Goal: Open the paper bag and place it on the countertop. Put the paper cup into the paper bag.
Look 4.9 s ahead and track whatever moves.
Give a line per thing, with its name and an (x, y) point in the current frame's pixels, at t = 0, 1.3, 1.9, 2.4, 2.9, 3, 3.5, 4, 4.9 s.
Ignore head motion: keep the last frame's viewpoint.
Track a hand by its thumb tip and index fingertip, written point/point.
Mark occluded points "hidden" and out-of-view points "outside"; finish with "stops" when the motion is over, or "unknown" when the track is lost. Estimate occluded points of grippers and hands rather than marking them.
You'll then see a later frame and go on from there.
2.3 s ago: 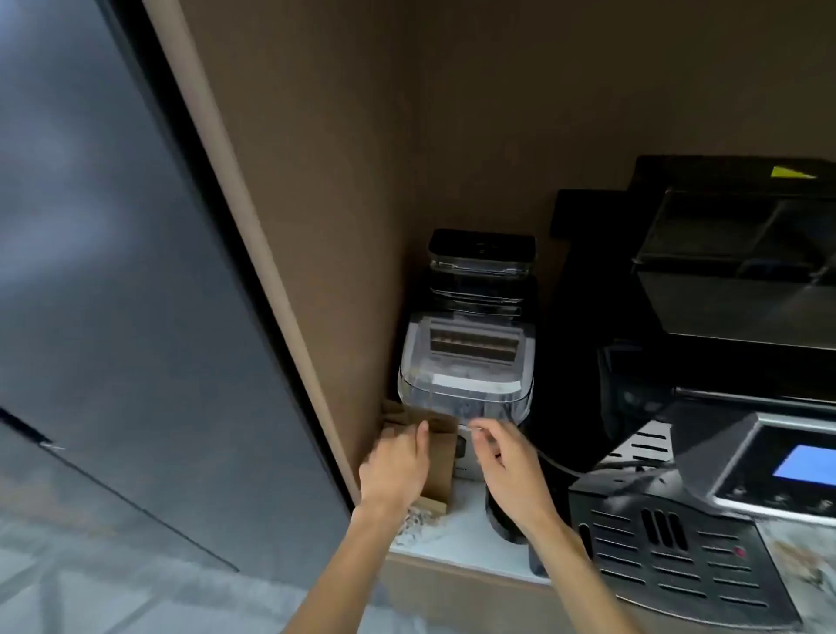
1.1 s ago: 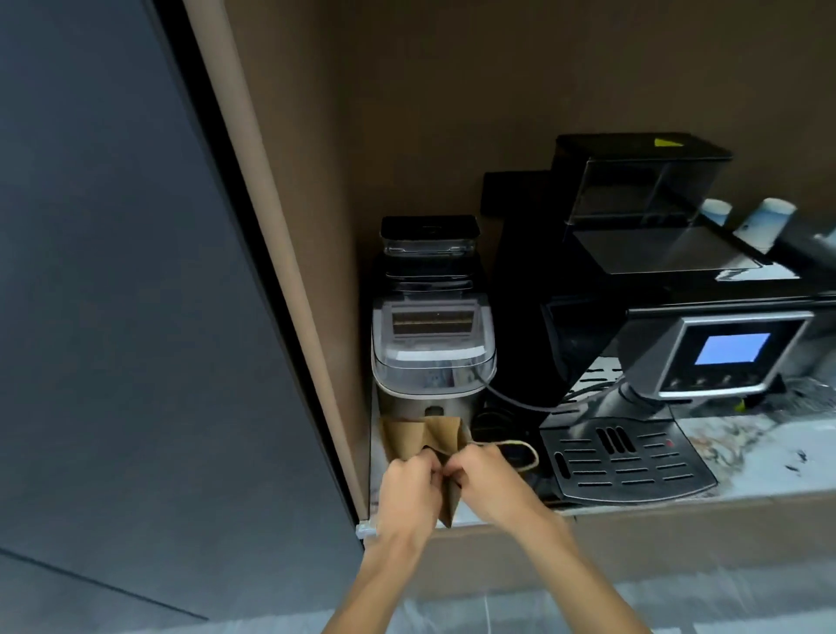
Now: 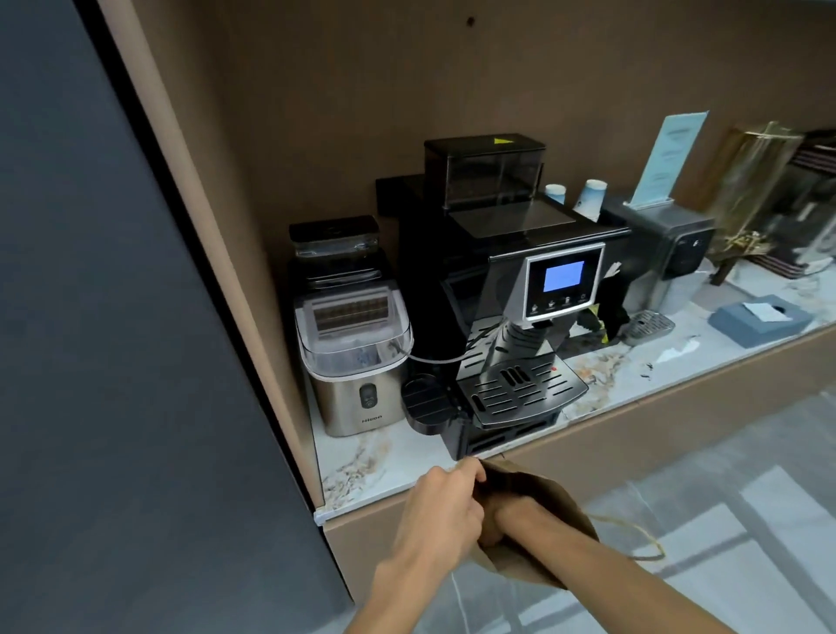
brown paper bag: (525, 520) (772, 458) (716, 373) (648, 336) (625, 325) (627, 324) (630, 313) (621, 312) (612, 318)
blue and white paper cup: (555, 195) (555, 195) (555, 195) (555, 195) (555, 195) (555, 195) (555, 195) (555, 195) (529, 189)
left hand: (466, 493)/(488, 466) (756, 472)/(736, 427) (682, 368)/(686, 337) (629, 351)/(607, 311) (629, 338)/(592, 315) (634, 342)/(597, 313) (641, 330)/(597, 301) (626, 322)/(581, 296) (623, 346)/(602, 321)
right hand: (480, 536)/(469, 518) (782, 458)/(791, 488) (724, 375)/(751, 376) (667, 336)/(651, 315) (646, 327)/(613, 306) (648, 326)/(613, 306) (645, 311)/(618, 297) (627, 230)/(608, 233) (521, 180)/(526, 181)

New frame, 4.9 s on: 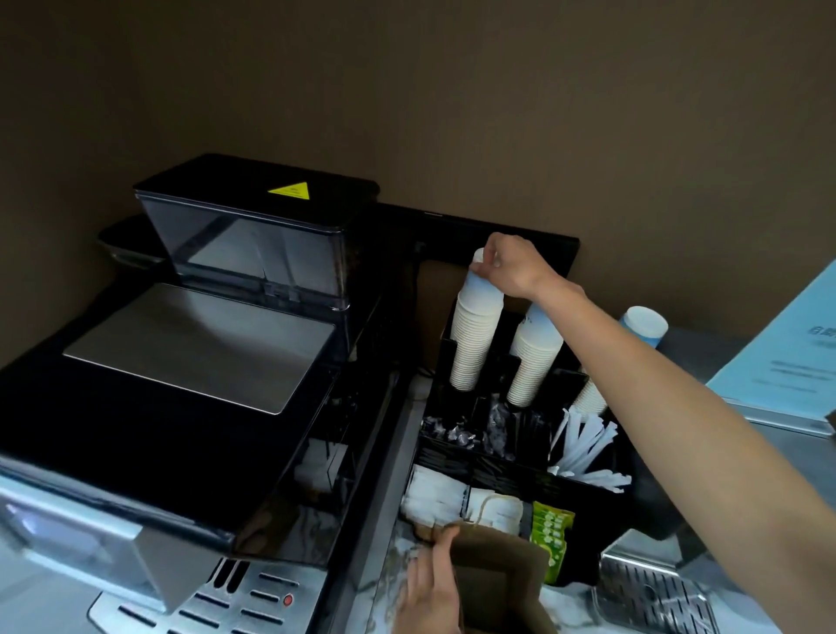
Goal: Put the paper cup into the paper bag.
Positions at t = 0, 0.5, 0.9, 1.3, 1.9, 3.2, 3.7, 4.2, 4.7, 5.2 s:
brown paper bag: (496, 582) (499, 581) (496, 589) (499, 592) (505, 626) (494, 597) (504, 596) (501, 580) (497, 580) (507, 586)
blue and white paper cup: (482, 282) (507, 231) (548, 294) (542, 451) (509, 563) (499, 590) (482, 595) hidden hidden hidden
left hand: outside/(472, 573) outside/(476, 579) (488, 609)/(452, 515) outside/(451, 513) outside/(449, 518) outside/(457, 515) outside/(458, 511) outside/(459, 507) outside/(456, 503) (485, 626)/(454, 498)
right hand: (473, 263)/(489, 267) (508, 207)/(527, 216) (588, 279)/(585, 264) (563, 462)/(578, 462) (525, 576)/(509, 501) (500, 633)/(471, 544) (499, 605)/(477, 546) (476, 588)/(475, 556) (466, 599)/(468, 560) (496, 621)/(459, 548)

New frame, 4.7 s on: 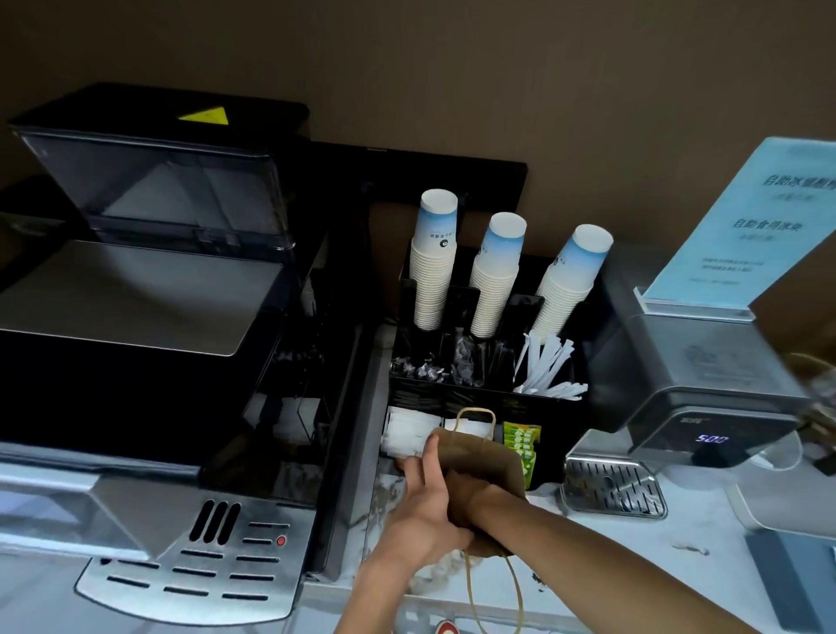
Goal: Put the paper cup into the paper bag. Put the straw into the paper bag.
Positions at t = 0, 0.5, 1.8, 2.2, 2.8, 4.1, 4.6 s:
brown paper bag: (475, 489) (484, 492) (480, 493) (479, 494) (475, 492) (480, 495) (504, 498)
thin dark straw: hidden hidden hidden (512, 309) (539, 487) hidden hidden
left hand: (467, 535)/(432, 430) (469, 528)/(429, 426) (469, 533)/(429, 425) (470, 532)/(431, 429) (465, 532)/(431, 425) (470, 533)/(428, 425) (502, 531)/(467, 423)
right hand: (451, 513)/(449, 481) (478, 524)/(439, 470) (445, 320)/(444, 324) (549, 263)/(544, 273) (565, 466)/(569, 466) (458, 524)/(450, 507) (577, 508)/(566, 479)

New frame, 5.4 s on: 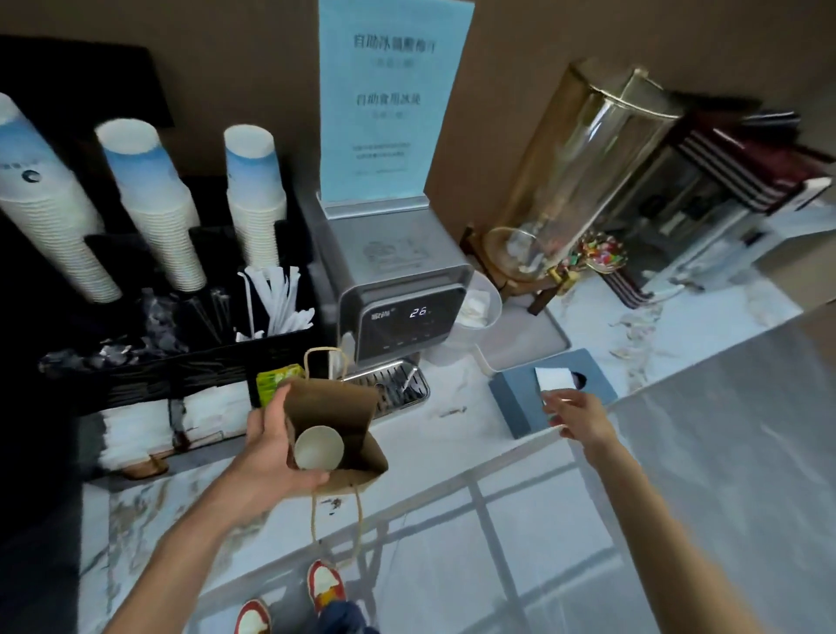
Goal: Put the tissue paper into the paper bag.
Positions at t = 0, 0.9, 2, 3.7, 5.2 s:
brown paper bag: (330, 435) (331, 440) (341, 441) (358, 441) (350, 451)
blue and white paper cup: (319, 450) (324, 449) (332, 451) (346, 451) hidden
white tissue paper: (555, 383) (550, 390) (361, 429) (348, 448) hidden
left hand: (329, 477)/(285, 380) (325, 479)/(286, 386) (349, 482)/(281, 394) (362, 480)/(298, 393) (320, 444)/(305, 419)
right hand: (544, 395)/(544, 402) (554, 384)/(564, 385) (363, 409)/(362, 417) (332, 406)/(337, 414) (391, 435)/(400, 427)

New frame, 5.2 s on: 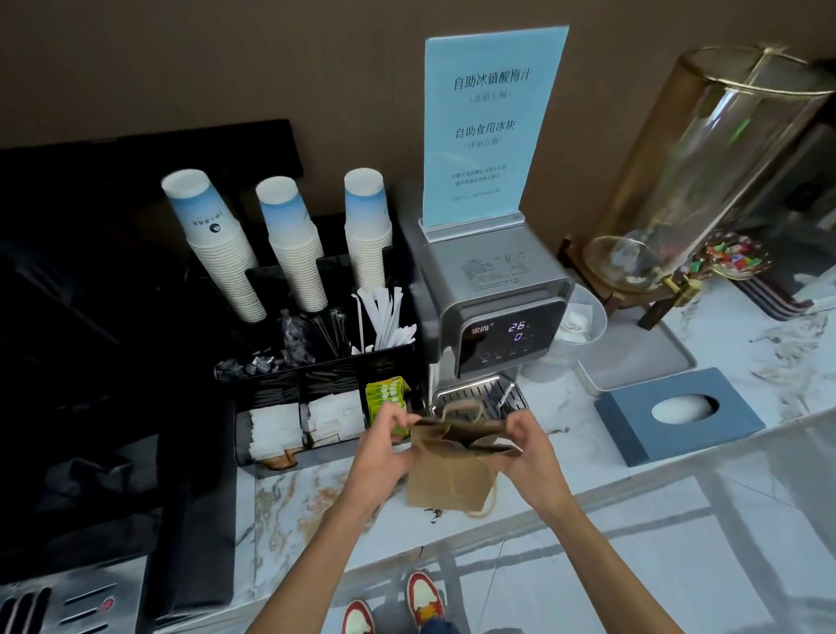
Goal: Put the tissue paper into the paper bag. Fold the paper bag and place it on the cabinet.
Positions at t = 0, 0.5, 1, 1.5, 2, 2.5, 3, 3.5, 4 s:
brown paper bag: (453, 461) (456, 471) (455, 467) (483, 491) outside outside outside outside outside
left hand: (426, 452)/(413, 427) (410, 453)/(436, 459) (450, 456)/(446, 446) (487, 433)/(472, 428) (819, 613)/outside outside outside outside outside
right hand: (492, 449)/(502, 441) (506, 465)/(485, 462) (455, 461)/(461, 448) (499, 444)/(511, 440) outside outside outside outside outside

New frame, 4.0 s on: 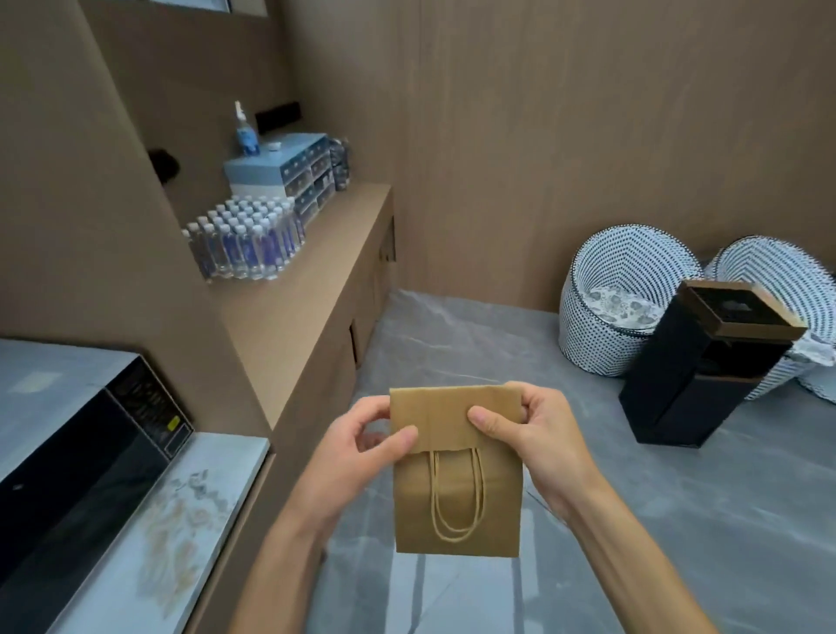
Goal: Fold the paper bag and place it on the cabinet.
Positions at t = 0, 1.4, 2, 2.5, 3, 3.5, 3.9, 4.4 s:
brown paper bag: (457, 471) (253, 291) (240, 320) (240, 324) stops
left hand: (420, 435)/(417, 406) (246, 299)/(244, 292) (227, 328)/(223, 338) (230, 331)/(222, 334) (226, 337)/(223, 342) (230, 342)/(227, 340) (226, 338)/(222, 344) (228, 339)/(221, 344)
right hand: (467, 414)/(476, 411) (260, 286)/(263, 278) (241, 312)/(244, 301) (243, 317)/(244, 311) (245, 319)/(254, 306) stops

